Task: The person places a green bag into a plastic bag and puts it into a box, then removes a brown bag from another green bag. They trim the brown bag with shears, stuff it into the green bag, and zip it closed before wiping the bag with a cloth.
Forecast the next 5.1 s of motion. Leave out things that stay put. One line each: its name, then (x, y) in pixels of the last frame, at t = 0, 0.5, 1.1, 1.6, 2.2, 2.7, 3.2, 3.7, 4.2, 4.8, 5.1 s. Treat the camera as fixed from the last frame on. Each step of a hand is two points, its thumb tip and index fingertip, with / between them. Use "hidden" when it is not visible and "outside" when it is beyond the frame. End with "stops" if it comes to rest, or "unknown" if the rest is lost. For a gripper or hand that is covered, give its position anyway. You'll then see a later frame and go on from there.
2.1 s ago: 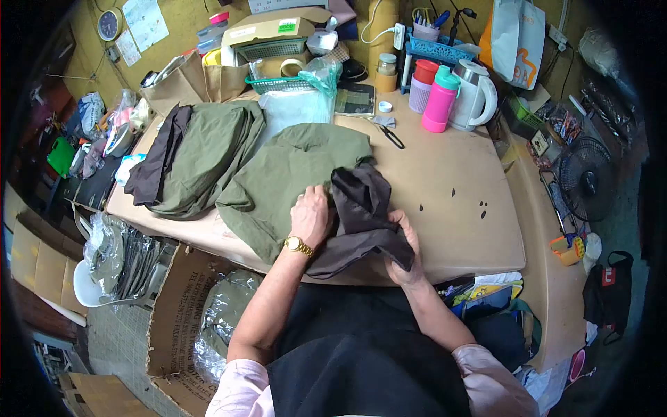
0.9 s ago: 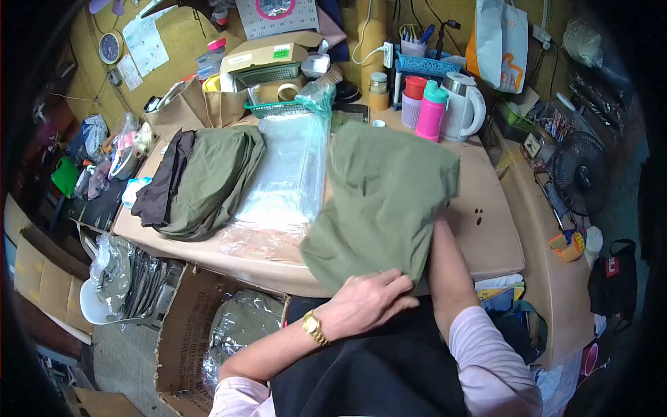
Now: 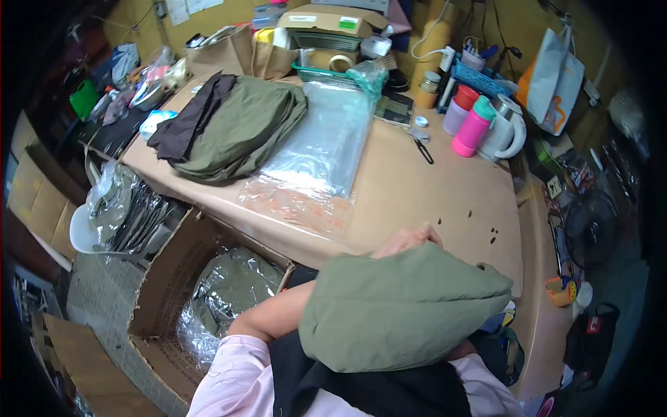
olive green shoulder bag with dark brown lining: (401, 308) (430, 284) (451, 256) (403, 283) (429, 281) (546, 187) (409, 198) (415, 163) (395, 248) (391, 232) (415, 132)
left hand: (435, 234)/(439, 238) (437, 245)/(461, 233) (407, 176)/(400, 187) (410, 193)/(402, 207) (418, 199)/(401, 216) (458, 313)/(456, 288) (404, 142)/(422, 131) (335, 161)/(326, 128) (325, 243)/(304, 215) (270, 193)/(269, 156) (291, 168)/(274, 99)
right hand: (419, 246)/(411, 227) (411, 227)/(401, 210) (424, 230)/(417, 215) (431, 257)/(426, 243) (435, 271)/(429, 257) (425, 259)/(416, 246) (410, 191)/(418, 195) (508, 178)/(493, 171) (497, 288)/(498, 263) (497, 181)/(484, 175) (540, 168)/(528, 135)

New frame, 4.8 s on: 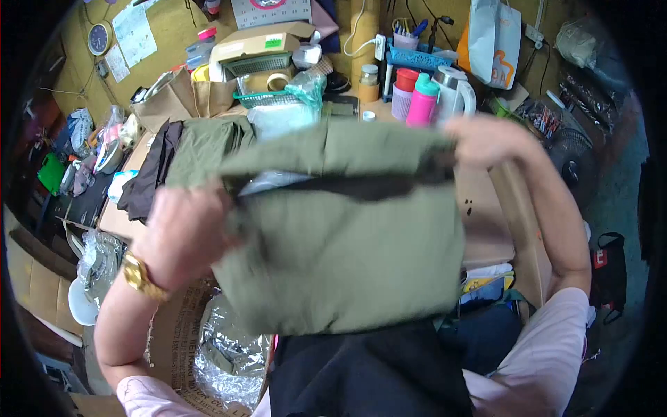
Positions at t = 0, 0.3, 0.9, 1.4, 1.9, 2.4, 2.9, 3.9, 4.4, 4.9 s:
olive green shoulder bag with dark brown lining: (344, 240) (330, 140) (360, 207) (354, 191) (359, 192) (357, 190) (354, 188) (361, 186) (377, 180) (376, 181)
left hand: (224, 233)/(215, 200) (231, 208)/(195, 151) (363, 286)/(362, 268) (313, 230)/(312, 217) (336, 226)/(336, 222) (355, 239)/(360, 226) (358, 234)/(350, 232) (320, 241)/(324, 223) (329, 256)/(323, 254) (329, 257)/(323, 259)
right hand: (444, 157)/(430, 155) (483, 131)/(459, 101) (381, 257)/(374, 252) (384, 248)/(383, 230) (363, 253)/(356, 241) (356, 255)/(357, 230) (366, 252)/(365, 226) (375, 254)/(368, 228) (337, 260)/(345, 247) (348, 247)/(350, 248)

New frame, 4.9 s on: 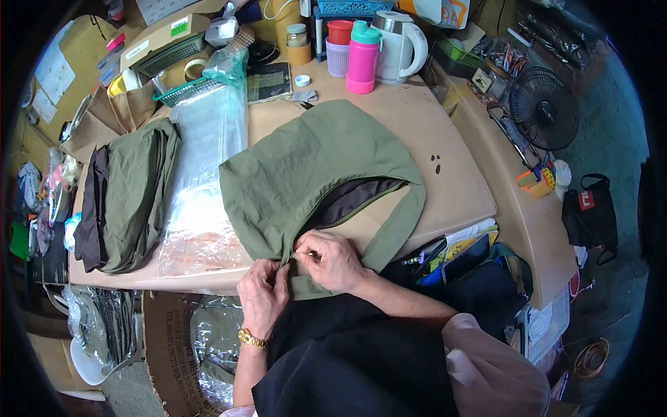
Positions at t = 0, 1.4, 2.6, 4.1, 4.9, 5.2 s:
olive green shoulder bag with dark brown lining: (318, 162) (299, 168) (292, 174) (306, 163) (300, 168) (287, 173)
left hand: (282, 265)/(276, 270) (178, 132)/(176, 132) (324, 242)/(308, 220) (346, 232)/(328, 236) (318, 239)/(310, 237) (348, 298)/(337, 289)
right hand: (300, 249)/(304, 250) (372, 79)/(378, 75) (415, 188)/(416, 187) (387, 188)/(374, 184) (341, 272)/(344, 258) (328, 217)/(332, 216)

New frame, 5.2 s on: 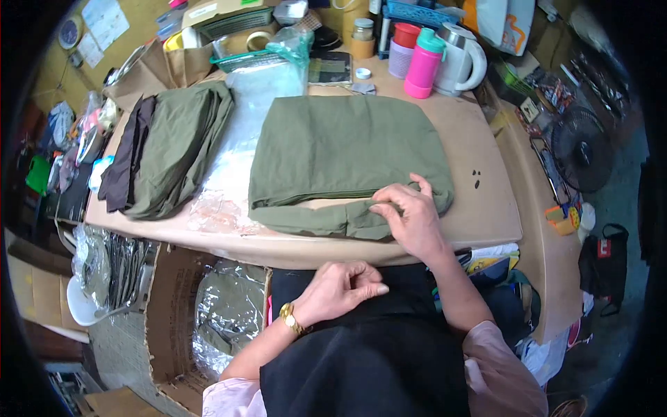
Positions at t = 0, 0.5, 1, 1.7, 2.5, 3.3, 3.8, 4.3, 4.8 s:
olive green shoulder bag with dark brown lining: (349, 151) (343, 156) (341, 160) (353, 164) (356, 161) (352, 162) (347, 172) (357, 175) (361, 179)
left hand: (377, 284)/(368, 273) (342, 231)/(348, 229) (338, 230)/(343, 234) (317, 238)/(325, 230) (304, 234)/(315, 228) (278, 232)/(301, 211) (250, 225)/(263, 209) (216, 183)/(212, 175) (280, 117)/(279, 122)
right hand: (377, 202)/(381, 202) (367, 225)/(378, 214) (360, 218)/(368, 217) (340, 228)/(347, 220) (302, 215)/(314, 209) (320, 230)/(333, 203) (431, 209)/(439, 214) (450, 131)/(449, 127) (423, 124)/(423, 124)

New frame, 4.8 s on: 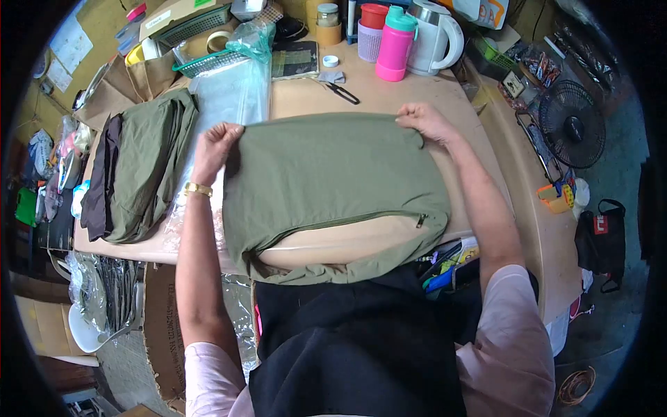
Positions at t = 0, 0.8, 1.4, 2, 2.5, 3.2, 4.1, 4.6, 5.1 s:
olive green shoulder bag with dark brown lining: (333, 177) (327, 184) (321, 187) (323, 191) (334, 192) stops
left hand: (239, 122)/(240, 127) (250, 254)/(233, 233) (248, 240)/(247, 220) (249, 225)/(242, 215) (243, 230)/(241, 227) (225, 213)/(207, 200) (277, 224)/(275, 192) (257, 237)/(255, 232) (233, 243)/(232, 237)
right hand: (397, 109)/(398, 110) (442, 211)/(450, 202) (423, 194)/(433, 186) (433, 166)/(429, 170) (429, 186)/(437, 178) (454, 167)/(463, 164) (398, 203)/(401, 176) (428, 205)/(428, 203) (439, 210)/(436, 200)

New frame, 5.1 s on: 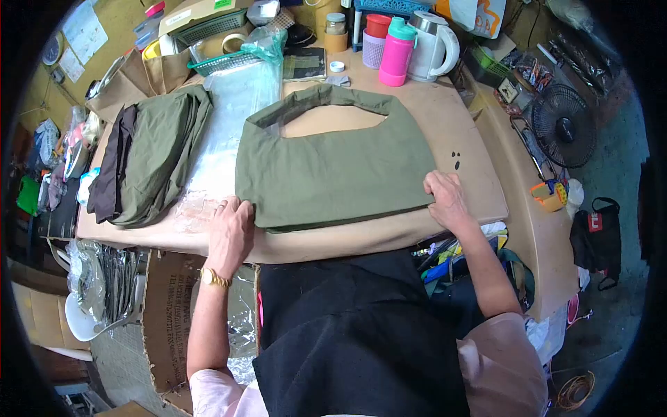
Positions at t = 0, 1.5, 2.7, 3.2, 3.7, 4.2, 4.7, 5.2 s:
olive green shoulder bag with dark brown lining: (336, 177) (340, 204) (337, 190) (341, 183) (342, 177) (327, 182) (334, 180) (335, 178)
left hand: (244, 223)/(244, 216) (260, 197)/(259, 200) (255, 241)/(230, 230) (269, 232)/(258, 231) (238, 277)/(238, 282) (238, 207)/(223, 182) (263, 228)/(266, 226) (315, 190)/(284, 158)
right hand: (435, 198)/(432, 188) (424, 177)/(423, 172) (431, 193)/(438, 193) (412, 251)/(415, 226) (363, 286)/(353, 281) (421, 169)/(418, 146) (434, 195)/(433, 188) (374, 182)/(383, 145)

